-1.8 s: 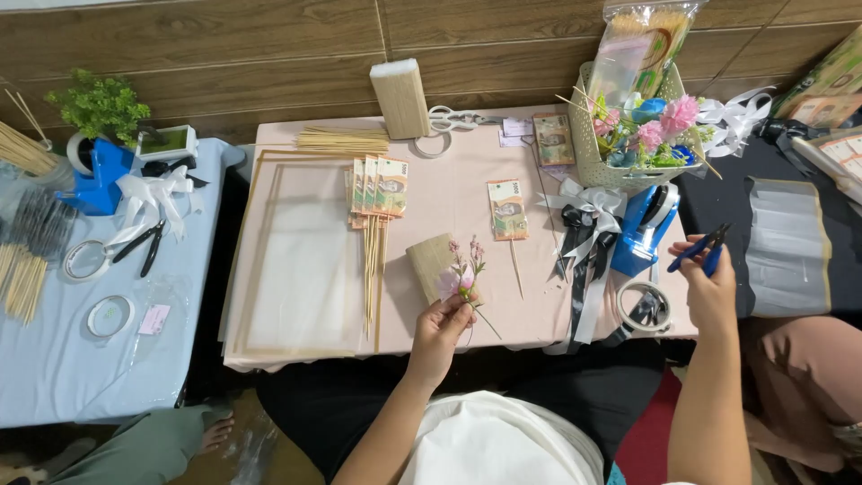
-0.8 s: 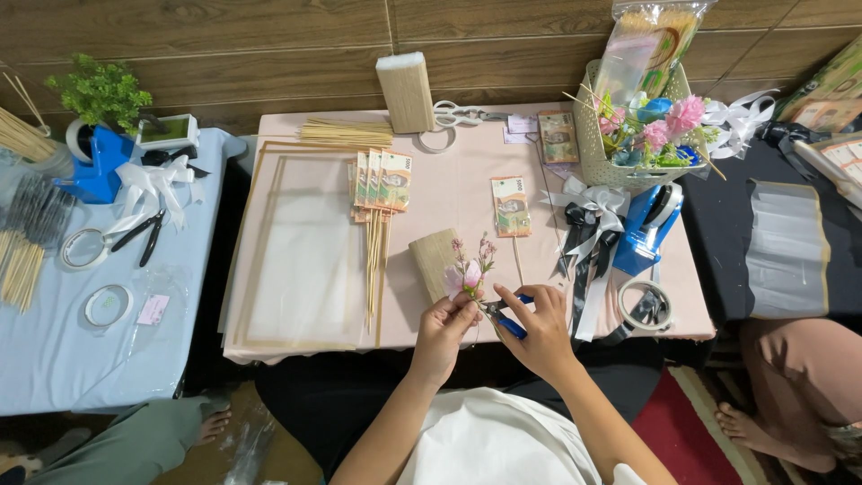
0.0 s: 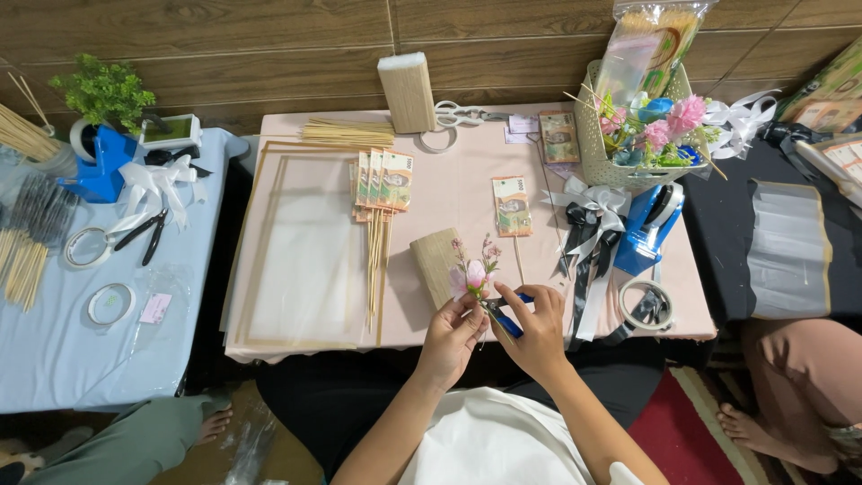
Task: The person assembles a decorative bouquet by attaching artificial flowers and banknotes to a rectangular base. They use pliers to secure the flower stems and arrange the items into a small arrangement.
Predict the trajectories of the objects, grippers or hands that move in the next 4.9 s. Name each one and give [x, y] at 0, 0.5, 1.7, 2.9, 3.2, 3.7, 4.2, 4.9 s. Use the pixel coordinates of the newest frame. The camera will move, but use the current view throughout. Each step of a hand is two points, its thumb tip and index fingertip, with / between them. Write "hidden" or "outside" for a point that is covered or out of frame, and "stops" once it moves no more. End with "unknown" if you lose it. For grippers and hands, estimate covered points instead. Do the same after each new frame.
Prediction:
pink artificial flower sprig: [473, 275] [468, 277] [460, 281] [461, 283] [460, 280] [468, 270] [460, 241] [451, 247]
blue-handled pliers: [502, 313] [505, 315] [497, 310] [491, 309] [490, 309] [491, 303] [491, 279] [560, 291]
left hand: [483, 306]/[488, 293] [483, 307]/[483, 294] [480, 304]/[482, 296] [491, 310]/[480, 301] [479, 313]/[474, 302] [476, 302]/[476, 286] [470, 269]/[469, 256] [464, 268]/[458, 264]
right hand: [493, 314]/[496, 284] [492, 314]/[494, 288] [492, 313]/[497, 305] [493, 308]/[503, 314] [503, 310]/[504, 312] [499, 313]/[501, 310] [490, 294]/[493, 292] [504, 273]/[510, 259]

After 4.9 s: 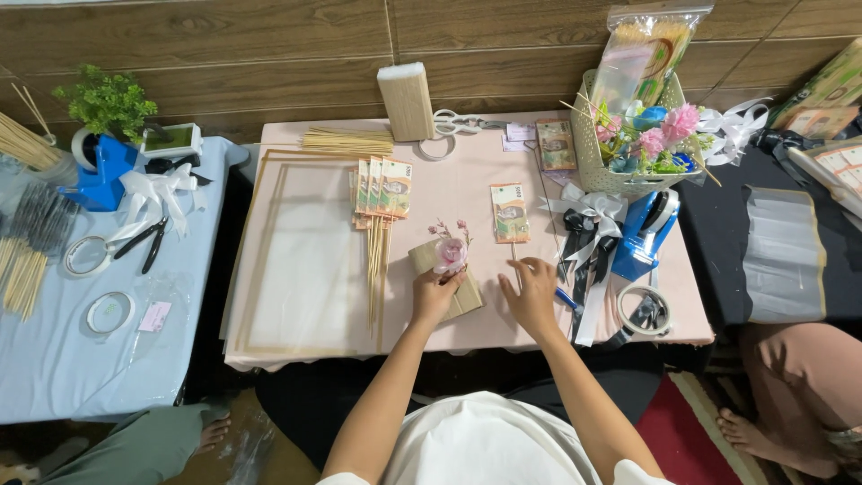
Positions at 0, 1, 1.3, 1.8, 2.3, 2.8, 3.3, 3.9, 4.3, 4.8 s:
pink artificial flower sprig: [451, 252] [470, 254] [482, 267] [498, 278] [514, 285] [527, 292] [539, 280] [454, 257] [427, 273] [434, 324]
blue-handled pliers: [560, 294] [553, 285] [553, 285] [553, 285] [553, 285] [553, 285] [553, 285] [534, 281] [532, 278] [511, 302]
left hand: [464, 273]/[458, 269] [476, 279]/[470, 277] [472, 293]/[473, 289] [482, 307]/[481, 300] [472, 310]/[481, 302] [482, 311]/[484, 311] [472, 306]/[474, 295] [468, 294]/[466, 295] [462, 290]/[457, 296] [471, 290]/[475, 290]
right hand: [503, 277]/[509, 264] [487, 287]/[489, 271] [480, 289]/[482, 286] [494, 289]/[491, 285] [488, 291]/[489, 286] [505, 288]/[504, 292] [514, 277]/[509, 282] [509, 297]/[539, 270] [528, 309]/[548, 278] [493, 309]/[506, 287]

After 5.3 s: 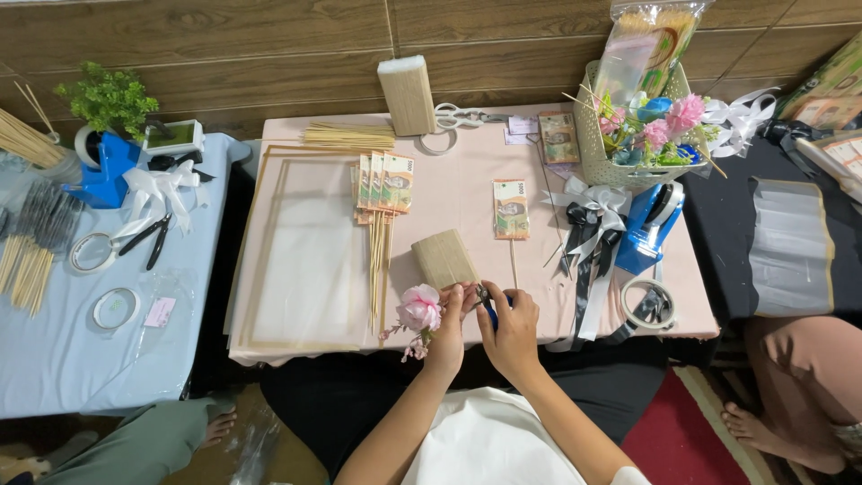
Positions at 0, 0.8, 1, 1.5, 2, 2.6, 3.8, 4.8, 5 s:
pink artificial flower sprig: [419, 311] [421, 311] [421, 310] [418, 310] [419, 306] [417, 302] [418, 298] [418, 291] [418, 290]
right hand: [480, 307]/[485, 282] [480, 304]/[486, 285] [481, 305]/[486, 285] [481, 307]/[484, 292] [485, 304]/[480, 292] [491, 307]/[467, 300] [485, 307]/[481, 295] [486, 310]/[489, 294] [487, 309]/[489, 295]

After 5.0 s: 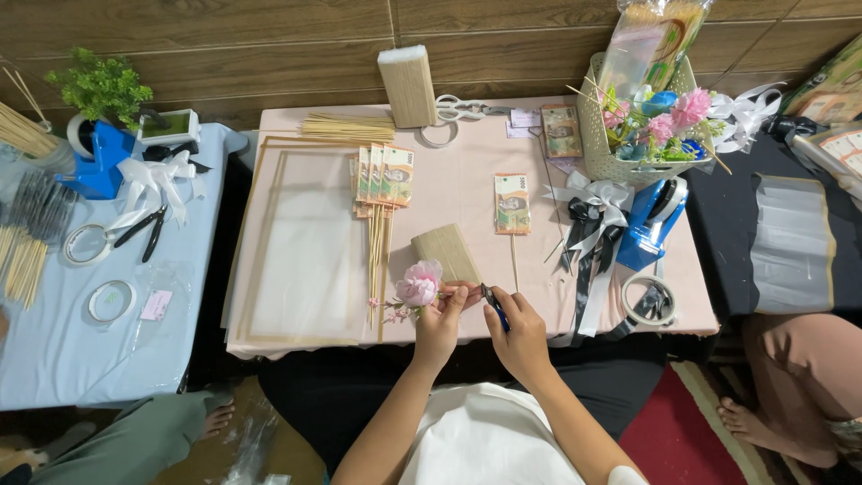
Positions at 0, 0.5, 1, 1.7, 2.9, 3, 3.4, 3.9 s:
pink artificial flower sprig: [419, 286] [419, 285] [419, 284] [419, 281] [419, 280] [419, 280] [420, 284] [426, 302]
right hand: [488, 305]/[491, 291] [489, 304]/[488, 291] [491, 303]/[484, 290] [496, 302]/[483, 289] [495, 300]/[472, 290] [496, 300]/[472, 293] [492, 299]/[473, 287] [485, 301]/[487, 278]

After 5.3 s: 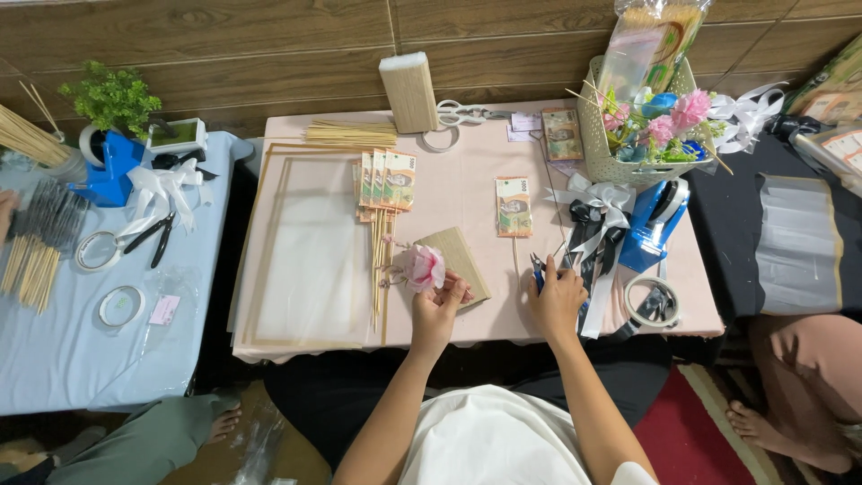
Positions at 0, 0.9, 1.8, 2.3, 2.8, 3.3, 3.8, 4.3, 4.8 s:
pink artificial flower sprig: [423, 268] [494, 275] [508, 291] [509, 287] [516, 286] [540, 277] [521, 249] [506, 246] [495, 251]
blue-handled pliers: [539, 273] [550, 298] stops
left hand: [463, 281]/[458, 280] [491, 305]/[493, 302] [485, 305]/[486, 312] [484, 306]/[486, 312] [476, 287]/[449, 266] [459, 260]/[425, 235] [472, 271]/[471, 245] [474, 262]/[471, 241] [469, 268]/[471, 242]
right hand: [535, 282]/[552, 260] [493, 292]/[497, 286] [501, 301]/[500, 310] [495, 296]/[491, 305] [514, 299]/[516, 303] [524, 291]/[531, 285] [502, 250]/[518, 239] [492, 243]/[502, 248] [488, 251]/[497, 260]

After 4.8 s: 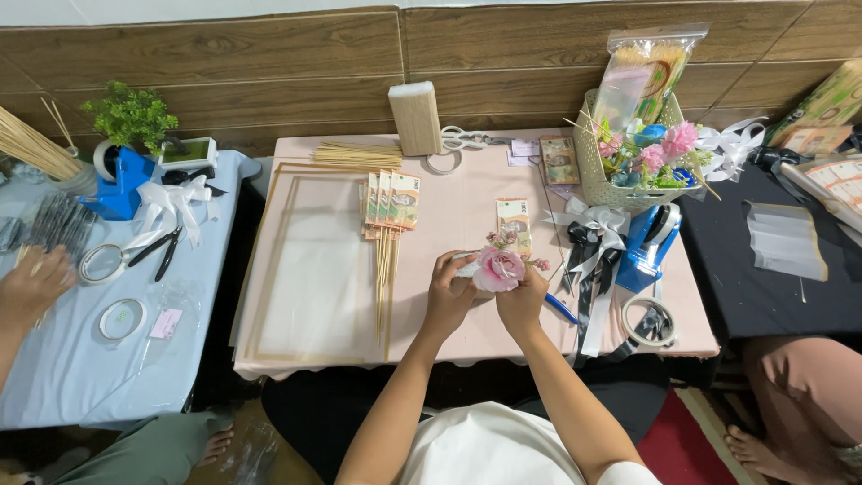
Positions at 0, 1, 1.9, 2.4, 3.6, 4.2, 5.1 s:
left hand: [475, 282]/[477, 257] [478, 278]/[476, 258] [477, 279]/[474, 260] [475, 280]/[472, 264] [477, 286]/[473, 264] [493, 272]/[482, 264] [490, 267]/[483, 264]
right hand: [492, 267]/[502, 275] [488, 272]/[500, 254] [499, 263]/[502, 257] [495, 263]/[500, 261] [485, 268]/[488, 270] [486, 269]/[487, 267] [486, 271]/[493, 271]

